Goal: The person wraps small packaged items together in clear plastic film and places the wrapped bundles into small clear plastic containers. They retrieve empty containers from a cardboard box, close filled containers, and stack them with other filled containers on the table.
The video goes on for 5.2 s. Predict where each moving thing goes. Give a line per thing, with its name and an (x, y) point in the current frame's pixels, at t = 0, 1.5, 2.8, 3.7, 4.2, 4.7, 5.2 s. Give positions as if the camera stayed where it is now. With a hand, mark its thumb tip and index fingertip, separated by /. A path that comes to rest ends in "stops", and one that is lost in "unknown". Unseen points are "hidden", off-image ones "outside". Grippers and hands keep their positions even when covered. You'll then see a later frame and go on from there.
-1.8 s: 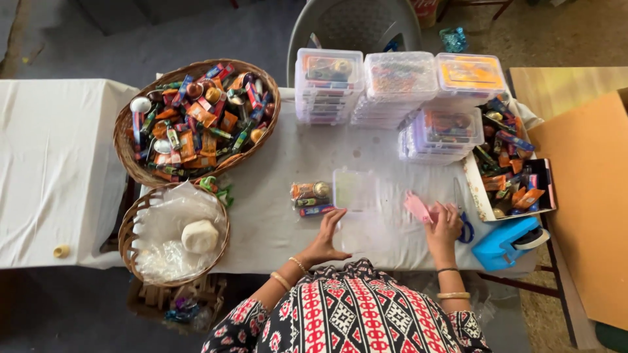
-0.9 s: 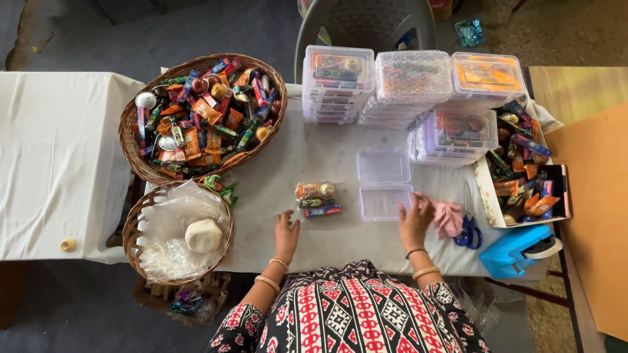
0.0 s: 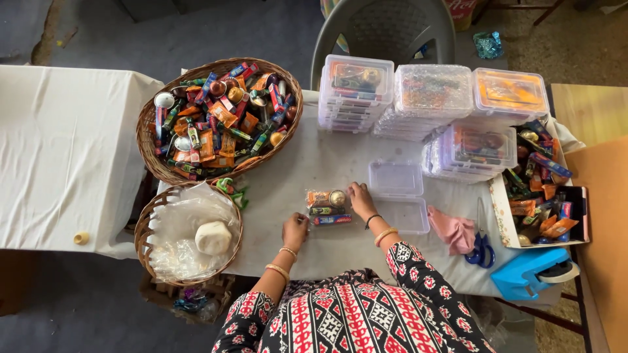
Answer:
clear plastic container with hinged lid: (398, 199) (398, 199) (398, 199) (395, 202) (397, 208) (393, 218) (391, 217)
film-wrapped bundle of small items: (328, 207) (391, 216) (395, 216) (391, 217) stops
left hand: (308, 218)/(307, 220) (369, 221)/(367, 220) (377, 229)/(380, 204) (374, 212)/(368, 190) (376, 194)/(370, 182) (373, 243)/(384, 223) (375, 240)/(372, 216)
right hand: (350, 191)/(349, 187) (411, 200)/(412, 202) (404, 218)/(406, 201) (416, 225)/(422, 211) (417, 218)/(419, 209) (418, 227)/(418, 221) (408, 228)/(413, 222)

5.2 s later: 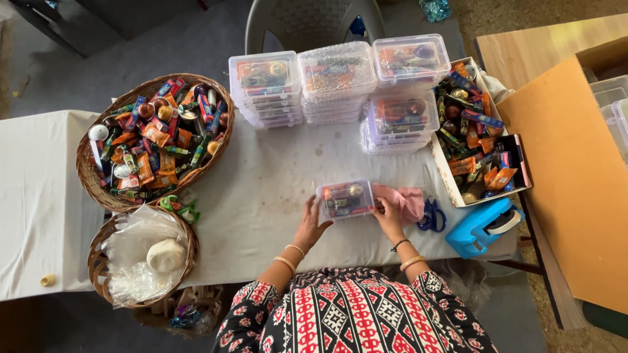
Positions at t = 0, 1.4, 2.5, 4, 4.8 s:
clear plastic container with hinged lid: (346, 199) (396, 130) (406, 105) stops
film-wrapped bundle of small items: (345, 200) (396, 131) (406, 105) stops
pink cloth: (404, 201) (404, 201) (407, 203) (342, 213) (338, 211)
left hand: (333, 225)/(326, 202) (372, 146)/(359, 129) (322, 245)/(321, 224) (133, 169)/(116, 161) (158, 166)/(152, 163)
right hand: (369, 207)/(373, 200) (391, 230)/(394, 209) (395, 232)/(398, 215) (354, 226)/(361, 211) (353, 227)/(360, 213)

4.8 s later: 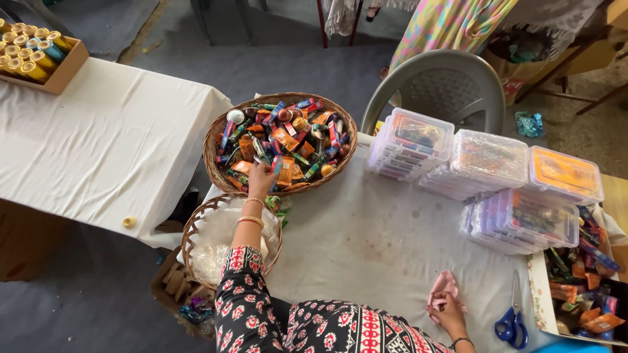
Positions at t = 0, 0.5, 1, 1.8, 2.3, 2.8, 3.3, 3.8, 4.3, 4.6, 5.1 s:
pink cloth: (444, 291) (437, 293) (384, 279) (439, 310) (438, 312) (412, 272) (375, 305) (430, 308) (430, 311) (429, 313) (426, 296)
small red and blue box: (277, 166) (322, 207) (377, 274) (363, 229) stops
orange packet: (286, 172) (286, 172) (286, 172) (286, 172) (286, 168) (350, 234) (380, 290) (365, 245) stops
small dark green bottle: hidden hidden hidden hidden hidden hidden hidden hidden (265, 164) (264, 163) (338, 227)
left hand: (273, 172)/(269, 167) (314, 216)/(316, 207) (382, 279)/(380, 271) (347, 222)/(348, 217) (288, 180)/(290, 166) (340, 229)/(342, 228) (378, 284)/(377, 285) (355, 243)/(352, 237) (289, 178)/(283, 167) (280, 181)/(271, 168) (331, 244)/(332, 228)
right hand: (426, 307)/(436, 295) (421, 300)/(431, 297) (372, 289)/(376, 263) (439, 311)/(444, 305) (436, 315)/(442, 307) (423, 275)/(417, 264) (378, 301)/(380, 295) (423, 307)/(435, 294) (421, 312)/(436, 296) (422, 314)/(436, 298) (431, 292)/(434, 286)

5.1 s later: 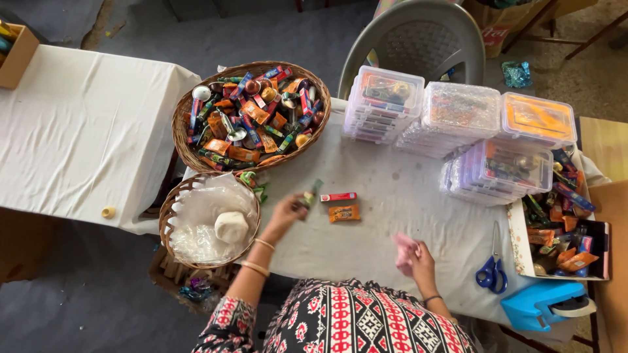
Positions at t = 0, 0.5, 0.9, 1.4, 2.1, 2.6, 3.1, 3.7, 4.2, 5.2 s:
pink cloth: (404, 251) (370, 256) (373, 247) (404, 265) (407, 264) (407, 265) (406, 263) (407, 262) (408, 261) (411, 248)
small dark green bottle: (311, 194) (366, 264) (380, 232) (350, 183) stops
round gold item: (302, 140) (302, 140) (302, 140) (302, 140) (302, 140) (302, 140) (302, 140) (301, 136) (335, 189) (397, 251)
left hand: (306, 211)/(306, 196) (359, 265)/(366, 256) (370, 247)/(372, 233) (335, 190)/(344, 179) (280, 147)/(284, 139) (273, 144)/(272, 138) (284, 146)/(283, 134) (302, 141)/(308, 134) (339, 201)/(336, 178) (399, 243)/(400, 242)
right hand: (408, 247)/(412, 241) (369, 253)/(367, 248) (386, 242)/(376, 237) (407, 261)/(408, 254) (408, 261)/(407, 255) (409, 262)/(409, 255) (408, 260)/(408, 255) (408, 259)/(409, 254) (409, 259)/(410, 254) (402, 255)/(407, 237)

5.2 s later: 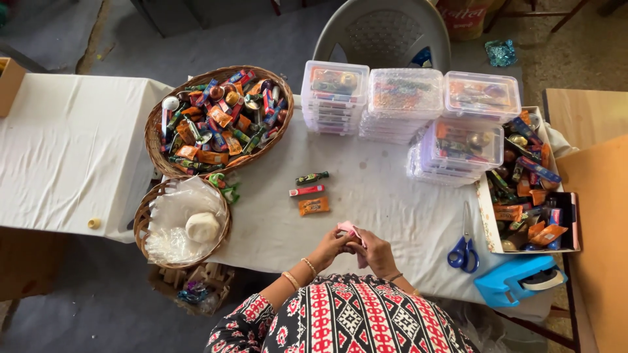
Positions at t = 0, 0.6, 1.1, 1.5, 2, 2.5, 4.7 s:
pink cloth: (353, 237) (397, 266) (420, 259) (446, 212) (465, 216) stops
round gold item: (348, 241) (327, 186) (335, 183) stops
left hand: (352, 233)/(356, 233) (327, 191)/(333, 180) (327, 234)/(338, 217) (322, 253)/(336, 224) (321, 255)/(336, 224) (318, 256)/(335, 225) (321, 229)/(330, 221)
right hand: (350, 245)/(355, 227) (393, 267)/(401, 258) (422, 266)/(428, 249) (434, 226)/(453, 207) (446, 244)/(462, 233) outside outside

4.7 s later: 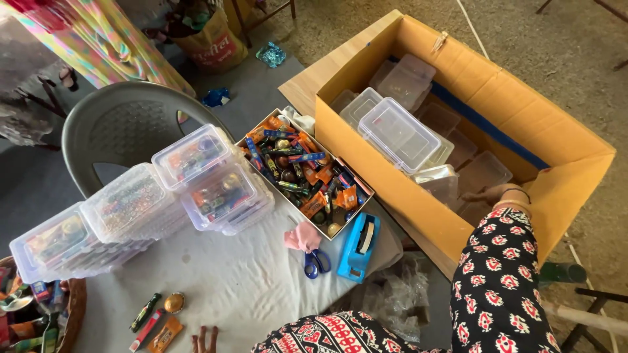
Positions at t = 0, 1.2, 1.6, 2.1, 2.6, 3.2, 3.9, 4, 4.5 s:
pink cloth: (302, 237) (302, 237) (302, 237) (300, 240) outside (158, 313) (169, 311) (162, 323) outside
clear plastic container with hinged lid: (483, 176) (303, 261) (228, 309) (207, 324) (192, 318) (198, 313) (215, 328) (210, 334) (175, 348)
left hand: (213, 332)/(216, 316) (227, 336)/(226, 316) (194, 342)/(200, 323) outside/(184, 334) (182, 337)/(178, 322) (174, 339)/(172, 321) (179, 333)/(174, 308) (175, 333)/(182, 305) (140, 344)/(170, 315)
right hand: (473, 199)/(489, 171) (319, 257)/(319, 239) (246, 275)/(250, 278) (317, 230)/(312, 220) outside/(163, 339) (197, 295)/(191, 284) (204, 298)/(191, 303) (202, 320)/(192, 313) outside/(167, 334)

